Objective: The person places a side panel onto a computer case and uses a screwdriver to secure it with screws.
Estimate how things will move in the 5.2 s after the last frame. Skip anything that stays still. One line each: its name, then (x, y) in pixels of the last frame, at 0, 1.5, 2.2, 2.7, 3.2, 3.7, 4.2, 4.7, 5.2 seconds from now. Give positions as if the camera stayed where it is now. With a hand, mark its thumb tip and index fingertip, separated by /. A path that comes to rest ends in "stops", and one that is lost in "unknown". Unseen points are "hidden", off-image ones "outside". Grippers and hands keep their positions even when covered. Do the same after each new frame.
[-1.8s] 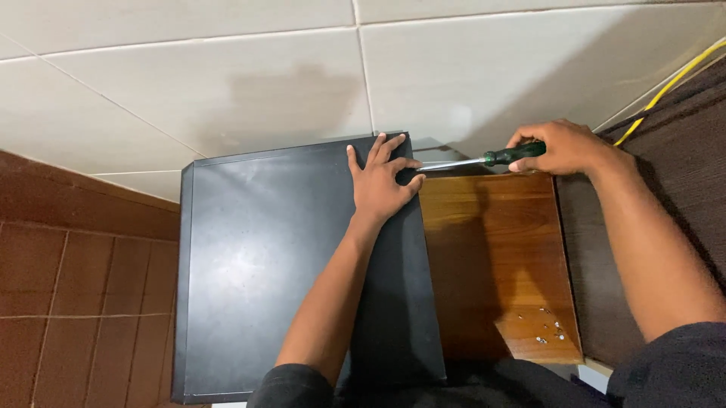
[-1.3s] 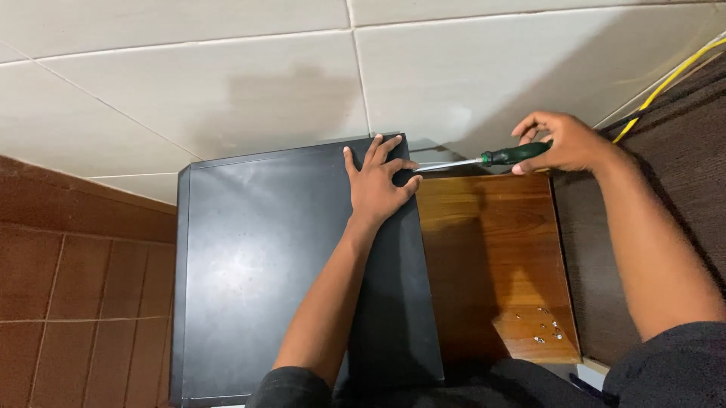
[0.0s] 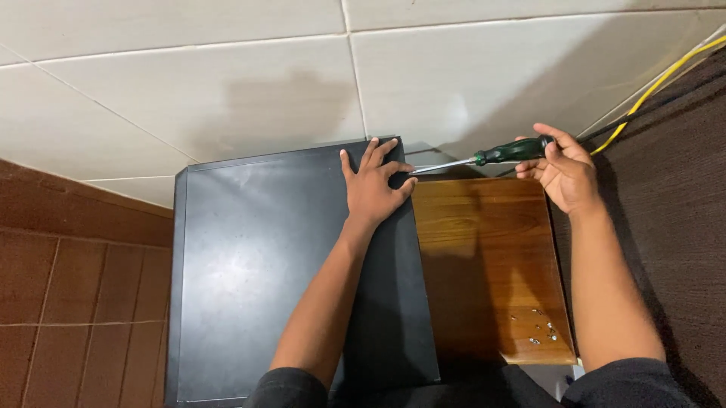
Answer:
right hand: (549, 145)/(537, 126) (502, 189)/(495, 161) (497, 176)/(501, 175) (510, 178)/(509, 154) (505, 188)/(510, 158) (504, 167)/(514, 174) (514, 177)/(513, 153) (508, 174)/(502, 168) (508, 165)/(507, 166)

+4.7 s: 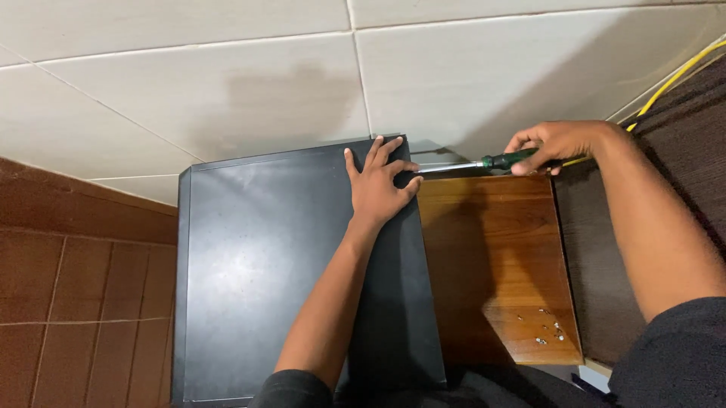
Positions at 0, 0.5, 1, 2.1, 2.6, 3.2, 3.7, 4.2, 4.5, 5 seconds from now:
green-handled screwdriver: (484, 163) (483, 163) (485, 166) (509, 154) (541, 185) (552, 288) (550, 292) (563, 300) (567, 296) (527, 278)
left hand: (420, 178)/(418, 174) (420, 178)/(417, 173) (416, 178)/(414, 175) (415, 175)/(414, 172) (414, 177)/(416, 155) (408, 174)/(407, 161) (407, 172)/(407, 168) (401, 175)/(409, 174) (407, 175)/(413, 159) (394, 178)/(414, 155)
right hand: (515, 171)/(508, 165) (515, 162)/(514, 163) (524, 174)/(519, 164) (546, 148)/(543, 134) (513, 221)/(528, 226) (551, 327)/(550, 313) (549, 328)/(546, 321) (553, 334)/(553, 328) (556, 330)/(555, 324) (540, 314)/(545, 308)

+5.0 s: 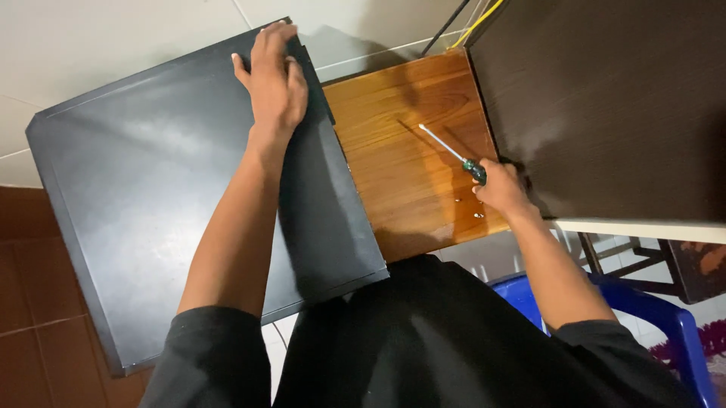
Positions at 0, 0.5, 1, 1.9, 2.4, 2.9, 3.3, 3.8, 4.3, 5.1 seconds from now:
green-handled screwdriver: (461, 159) (463, 159) (464, 150) (451, 134) (453, 168) (468, 177) (468, 172) (433, 206) (394, 273) (410, 273)
small silver screw: hidden hidden hidden hidden hidden hidden hidden hidden (307, 278) (373, 233)
left hand: (285, 66)/(300, 32) (247, 120)/(234, 78) (254, 120)/(250, 86) (260, 109)/(268, 92) (259, 107)/(268, 88) (256, 111)/(266, 95) (254, 111)/(263, 94) (384, 262)/(396, 248) (313, 275)/(302, 275) (324, 288)/(318, 293)
right hand: (477, 190)/(480, 183) (478, 188)/(481, 175) (462, 186)/(466, 179) (450, 171)/(456, 165) (466, 198)/(472, 188) (484, 205)/(491, 195) (473, 199)/(486, 188) (396, 255)/(414, 245) (410, 292)/(406, 263) (427, 292)/(426, 263)

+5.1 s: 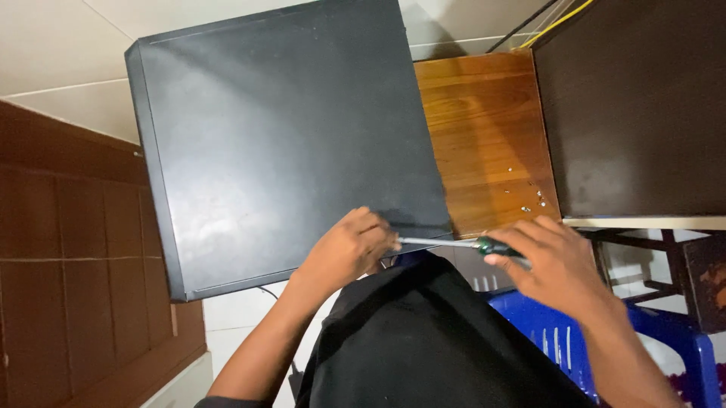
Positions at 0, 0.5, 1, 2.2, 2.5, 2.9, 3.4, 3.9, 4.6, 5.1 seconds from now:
green-handled screwdriver: (473, 244) (552, 190) (528, 214) (509, 195) (515, 196) (506, 194) (506, 193) (515, 188) (513, 184) (510, 189)
small silver screw: (451, 196) (478, 183) (480, 207) (455, 201) (450, 200) hidden hidden hidden hidden hidden
left hand: (395, 243)/(391, 245) (476, 188)/(476, 191) (474, 205)/(468, 217) (436, 185)/(439, 187) (432, 199)/(430, 204) (421, 205)/(425, 206) (428, 212)/(439, 215) (431, 208)/(441, 213) (434, 201)/(445, 206) (439, 199)/(445, 208)
right hand: (490, 262)/(490, 236) (572, 204)/(569, 184) (547, 225)/(535, 204) (528, 206)/(520, 188) (539, 207)/(531, 185) (522, 199)/(518, 187) (524, 200)/(515, 186) (531, 180)/(528, 187) (538, 183)/(522, 175) (540, 196)/(521, 178)

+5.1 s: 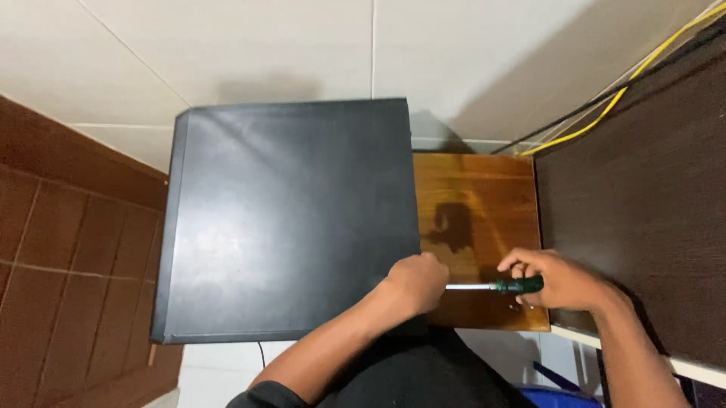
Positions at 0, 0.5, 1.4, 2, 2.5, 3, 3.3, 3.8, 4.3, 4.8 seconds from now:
right hand: (518, 300)/(501, 279) (522, 310)/(499, 270) (530, 307)/(516, 272) (530, 286)/(513, 261) (526, 303)/(510, 264) (528, 311)/(511, 267) (529, 304)/(512, 264) (528, 311)/(509, 275) (528, 294)/(508, 284) (527, 308)/(503, 271)

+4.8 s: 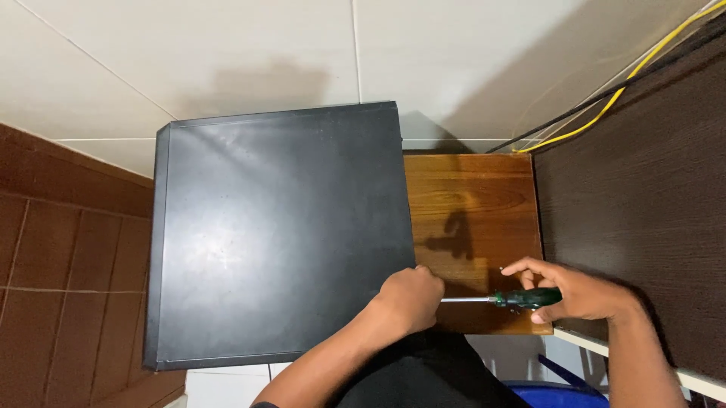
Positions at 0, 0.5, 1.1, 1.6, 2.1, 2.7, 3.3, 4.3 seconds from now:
green-handled screwdriver: (495, 299) (494, 298) (496, 299) (494, 299) (494, 303) (494, 300) (503, 211) (501, 215)
left hand: (420, 306)/(423, 308) (414, 303)/(420, 311) (420, 307)/(422, 308) (421, 308)/(423, 305) (415, 303)/(422, 309) (417, 303)/(421, 307) (463, 282)/(458, 283) (480, 257)/(475, 264)
right hand: (527, 319)/(502, 279) (525, 296)/(503, 285) (526, 297)/(506, 277) (525, 311)/(503, 279) (529, 331)/(503, 287) (524, 305)/(504, 295) (509, 234)/(521, 222) (501, 229)/(511, 210)

